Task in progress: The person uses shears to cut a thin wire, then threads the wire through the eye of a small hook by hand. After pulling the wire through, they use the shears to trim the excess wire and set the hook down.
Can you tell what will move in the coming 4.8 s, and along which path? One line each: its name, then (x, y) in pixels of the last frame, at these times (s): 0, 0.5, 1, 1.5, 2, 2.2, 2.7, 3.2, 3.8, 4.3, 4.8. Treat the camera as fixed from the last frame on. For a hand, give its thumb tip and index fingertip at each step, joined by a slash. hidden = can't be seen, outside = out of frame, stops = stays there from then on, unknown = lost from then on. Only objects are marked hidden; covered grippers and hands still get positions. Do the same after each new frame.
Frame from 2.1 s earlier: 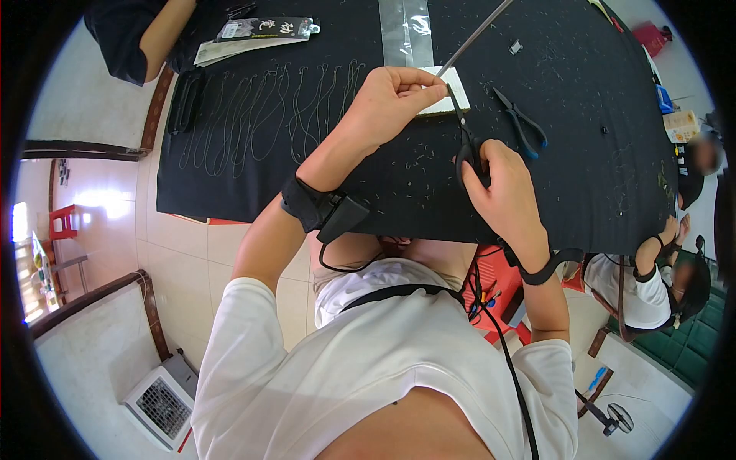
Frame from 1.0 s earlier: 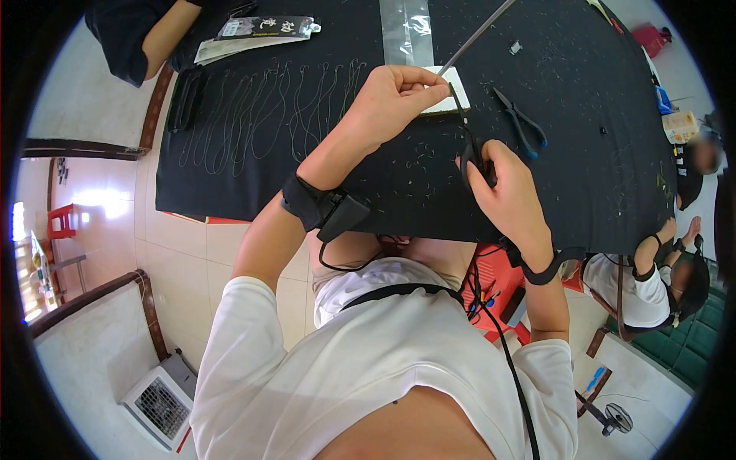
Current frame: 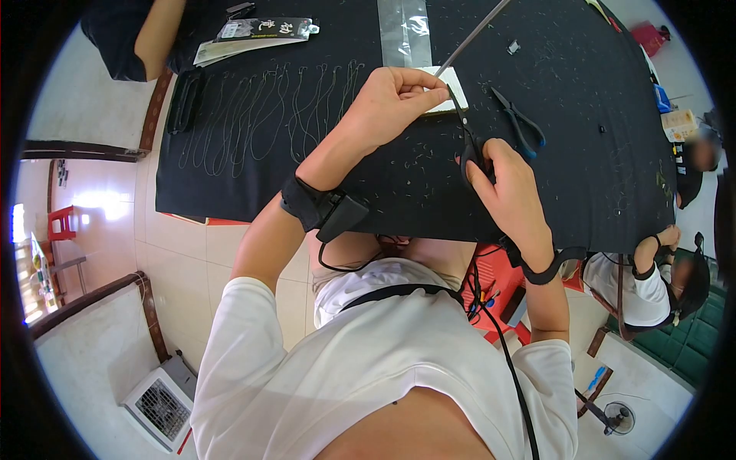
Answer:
black shears: (468, 136) (476, 132) (507, 131) (514, 137) (517, 139) (517, 135) (517, 135) (508, 131) (524, 131) stops
small metal hook with thin wire: (447, 87) hidden hidden hidden hidden hidden (444, 78) (443, 81) (450, 92) (459, 98) (460, 104)
left hand: (441, 98)/(441, 93) (445, 97)/(444, 97) (444, 90)/(444, 95) (448, 91)/(447, 94) (447, 89)/(446, 92) (448, 87)/(446, 93) (436, 69)/(438, 73) (438, 71)/(440, 75) (444, 82)/(447, 84) (451, 91)/(453, 94) (448, 101)/(448, 101)
right hand: (468, 166)/(488, 164) (470, 166)/(489, 165) (473, 164)/(493, 163) (479, 164)/(493, 167) (482, 162)/(493, 168) (487, 162)/(492, 167) (500, 150)/(508, 156) (502, 150)/(520, 157) (479, 117)/(484, 111) (464, 109)/(470, 105) (469, 116)/(476, 111)

